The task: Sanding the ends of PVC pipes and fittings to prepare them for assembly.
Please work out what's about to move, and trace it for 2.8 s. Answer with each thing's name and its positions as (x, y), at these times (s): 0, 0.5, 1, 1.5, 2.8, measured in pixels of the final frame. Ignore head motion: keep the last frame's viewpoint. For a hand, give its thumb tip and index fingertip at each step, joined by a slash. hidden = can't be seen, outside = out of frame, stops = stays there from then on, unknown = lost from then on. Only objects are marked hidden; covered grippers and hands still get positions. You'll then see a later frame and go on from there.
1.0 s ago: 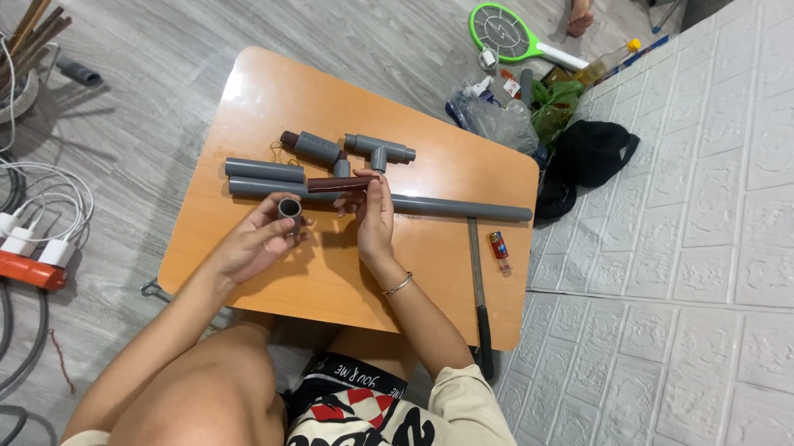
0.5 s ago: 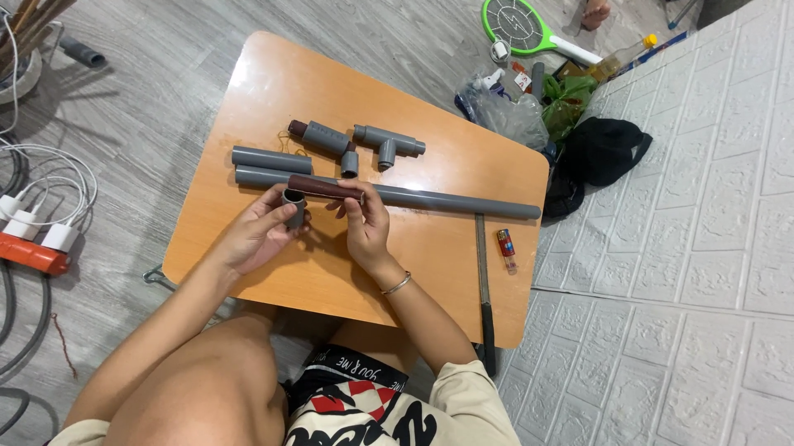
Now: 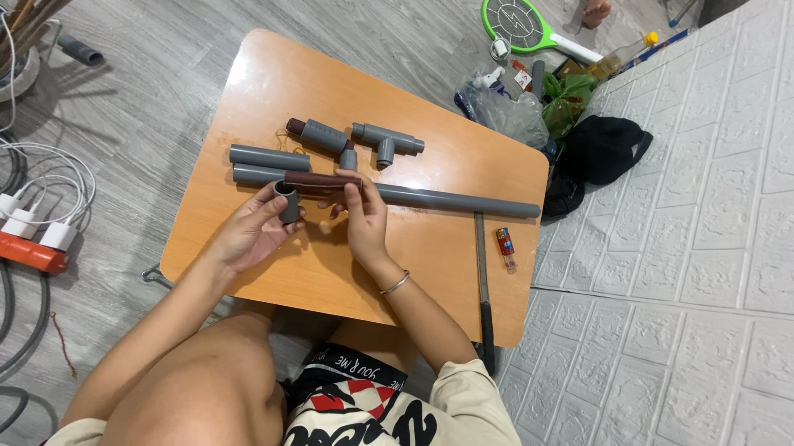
short gray PVC pipe piece: (287, 202) (291, 206) (280, 202) (270, 207) (278, 211)
rolled reddish-brown sandpaper: (321, 182) (306, 180) (337, 181) (292, 201) (285, 226)
left hand: (287, 201)/(290, 187) (288, 200)/(293, 191) (269, 188)/(286, 194) (265, 183)/(289, 206) (276, 184)/(288, 203)
right hand: (353, 187)/(339, 171) (342, 183)/(327, 168) (372, 174)/(349, 169) (309, 221)/(308, 202) (306, 232)/(299, 220)

